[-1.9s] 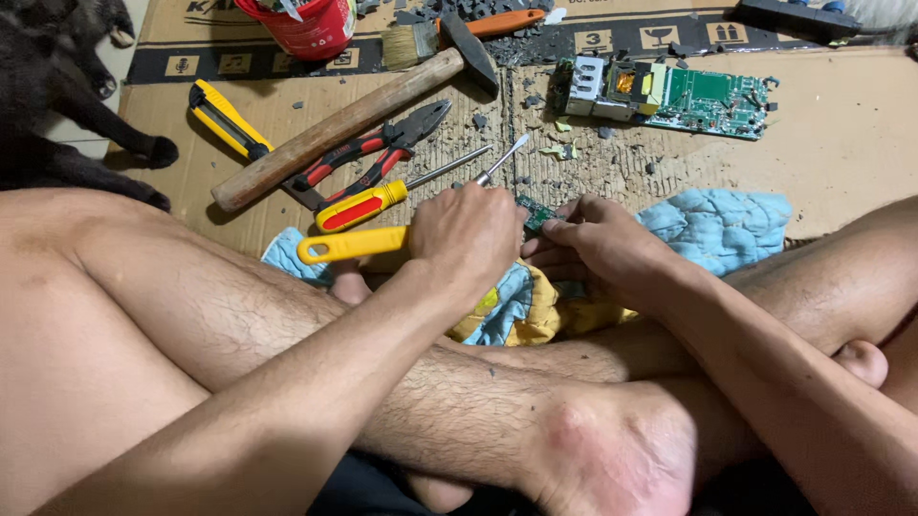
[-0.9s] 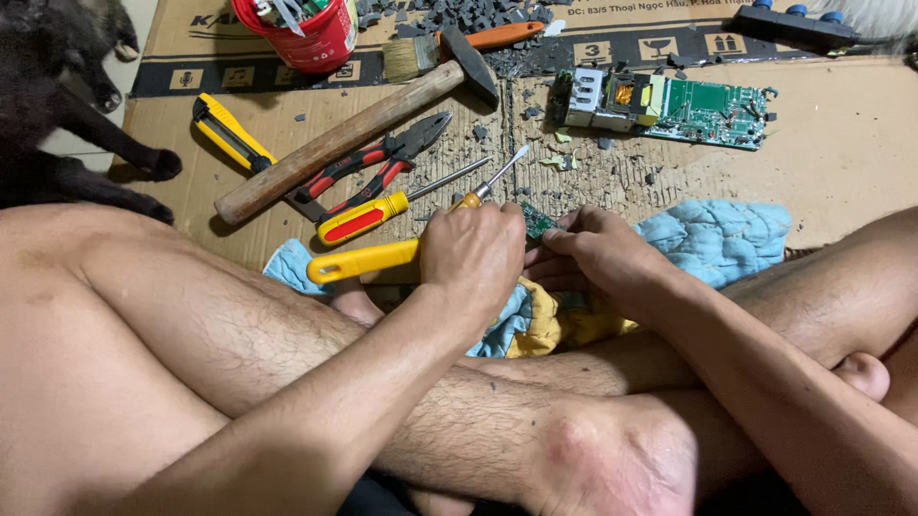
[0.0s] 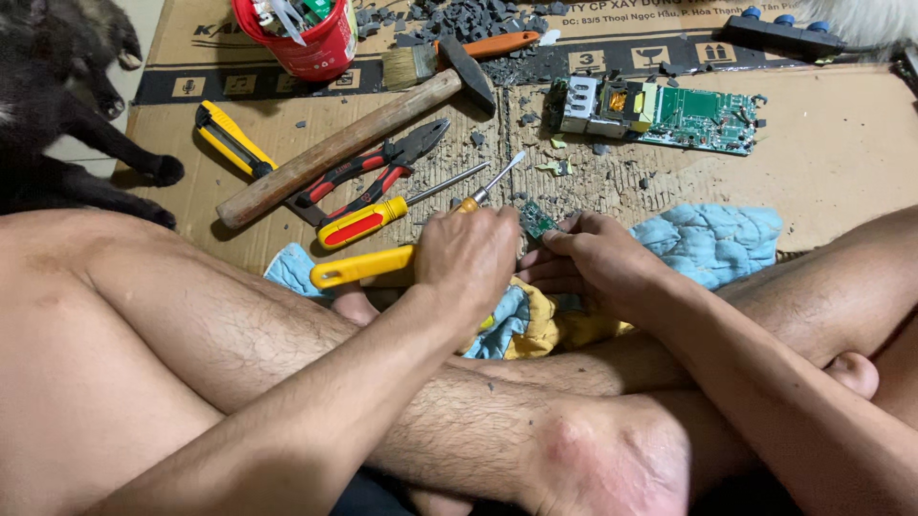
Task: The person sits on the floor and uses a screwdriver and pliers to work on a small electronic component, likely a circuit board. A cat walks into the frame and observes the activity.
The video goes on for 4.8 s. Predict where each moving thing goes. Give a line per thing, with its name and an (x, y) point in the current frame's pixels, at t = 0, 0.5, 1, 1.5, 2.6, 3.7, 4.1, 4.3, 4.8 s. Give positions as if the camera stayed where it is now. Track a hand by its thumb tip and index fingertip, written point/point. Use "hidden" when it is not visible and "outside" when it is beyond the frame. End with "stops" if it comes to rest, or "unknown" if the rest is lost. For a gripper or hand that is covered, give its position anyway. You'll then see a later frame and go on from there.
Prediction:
yellow-handled scraper tool: (376, 264) (367, 251) (371, 251) (373, 251) (375, 222) (359, 204) stops
right hand: (539, 231)/(543, 234) (539, 232)/(543, 236) (539, 234)/(546, 236) (538, 233)/(544, 235) (539, 236)/(544, 236) (529, 233)/(541, 214) (524, 231)/(536, 210) (528, 229)/(537, 209) (536, 226)/(545, 206)

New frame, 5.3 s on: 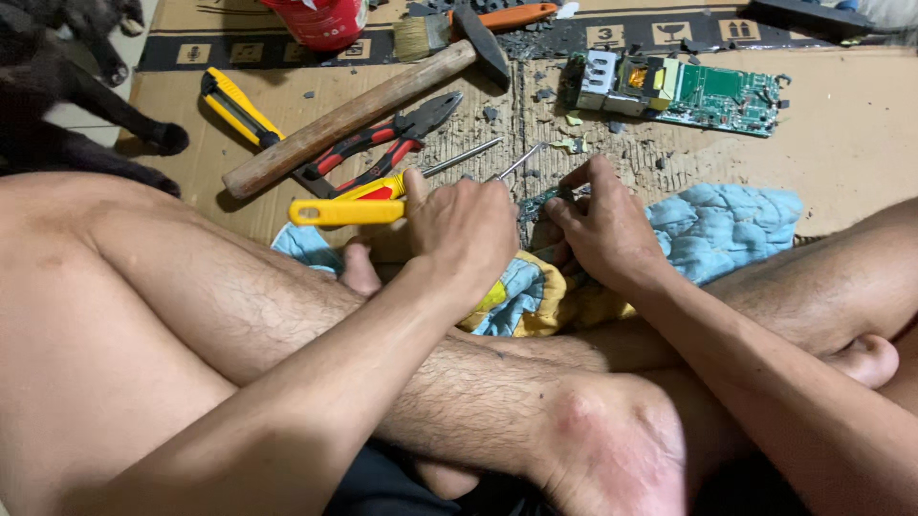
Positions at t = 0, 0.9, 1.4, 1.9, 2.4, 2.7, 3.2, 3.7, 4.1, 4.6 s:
yellow-handled scraper tool: (360, 212) (363, 183) (361, 197) (367, 198) (362, 204) (365, 210) (369, 228) (363, 213) (364, 213) (378, 175)
small green circuit board: (539, 204) (544, 200) (542, 199) (545, 200) (541, 200) (551, 194) (562, 190) (540, 220) (536, 228) (537, 234)
left hand: (512, 213)/(499, 227) (508, 211)/(497, 214) (503, 206)/(499, 206) (510, 209)/(503, 210) (509, 210)/(498, 215) (517, 216)/(505, 221) (523, 184)/(513, 189) (518, 206)/(506, 216) (521, 217)/(502, 221) (512, 213)/(503, 214)
right hand: (544, 207)/(557, 188) (548, 206)/(563, 188) (549, 204)/(563, 187) (553, 204)/(567, 188) (548, 204)/(562, 189) (529, 211)/(552, 205) (543, 196)/(550, 202) (547, 214)/(556, 232) (537, 227)/(559, 237) (538, 226)/(562, 227)

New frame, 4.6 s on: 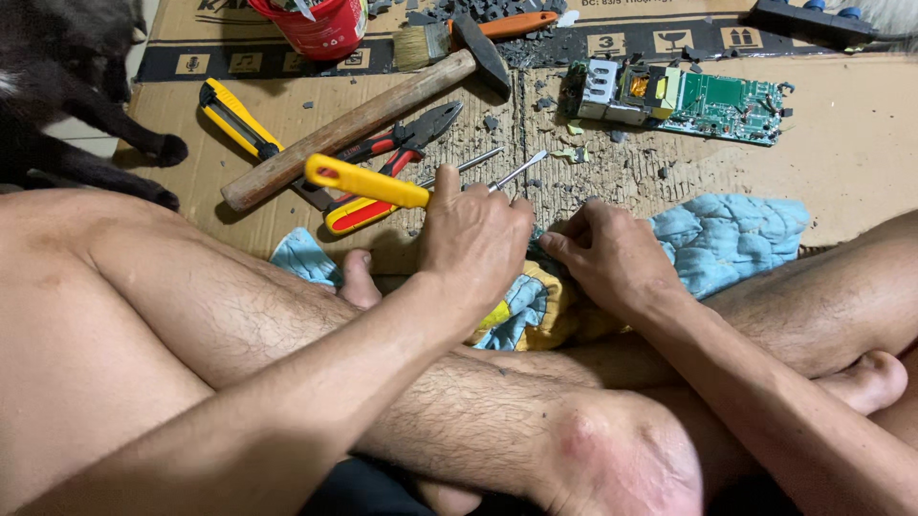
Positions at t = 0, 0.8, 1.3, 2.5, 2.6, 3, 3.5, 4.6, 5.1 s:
yellow-handled scraper tool: (379, 186) (377, 170) (378, 178) (363, 198) (368, 196) (375, 194) (357, 192) (370, 173) (364, 179)
left hand: (515, 224)/(505, 224) (518, 226)/(502, 226) (511, 228)/(500, 229) (506, 225)/(494, 229) (508, 226)/(499, 228) (510, 225)/(503, 227) (504, 217)/(490, 223) (503, 228)/(497, 234) (498, 233)/(491, 238)

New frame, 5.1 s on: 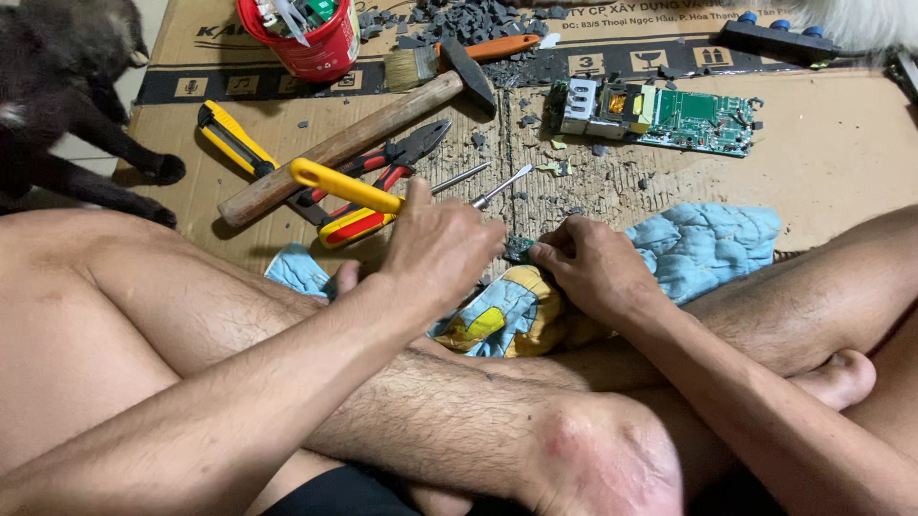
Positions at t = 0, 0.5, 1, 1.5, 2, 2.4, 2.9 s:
yellow-handled scraper tool: (357, 192) (361, 197) (342, 219) (358, 217) (361, 213) stops
small green circuit board: (519, 248) (521, 249) (536, 227) (532, 225) (531, 227) (529, 238) (544, 226)
left hand: (487, 243)/(480, 247) (493, 244)/(483, 252) (492, 228)/(480, 235) (502, 219)/(492, 225) (505, 222)/(496, 230) (509, 230)/(504, 232) (508, 225)/(506, 227)
right hand: (529, 246)/(546, 249) (530, 248)/(549, 247) (546, 233)/(562, 238) (545, 231)/(557, 234) (542, 233)/(555, 236) (536, 241)/(550, 248) (555, 225)/(569, 206)

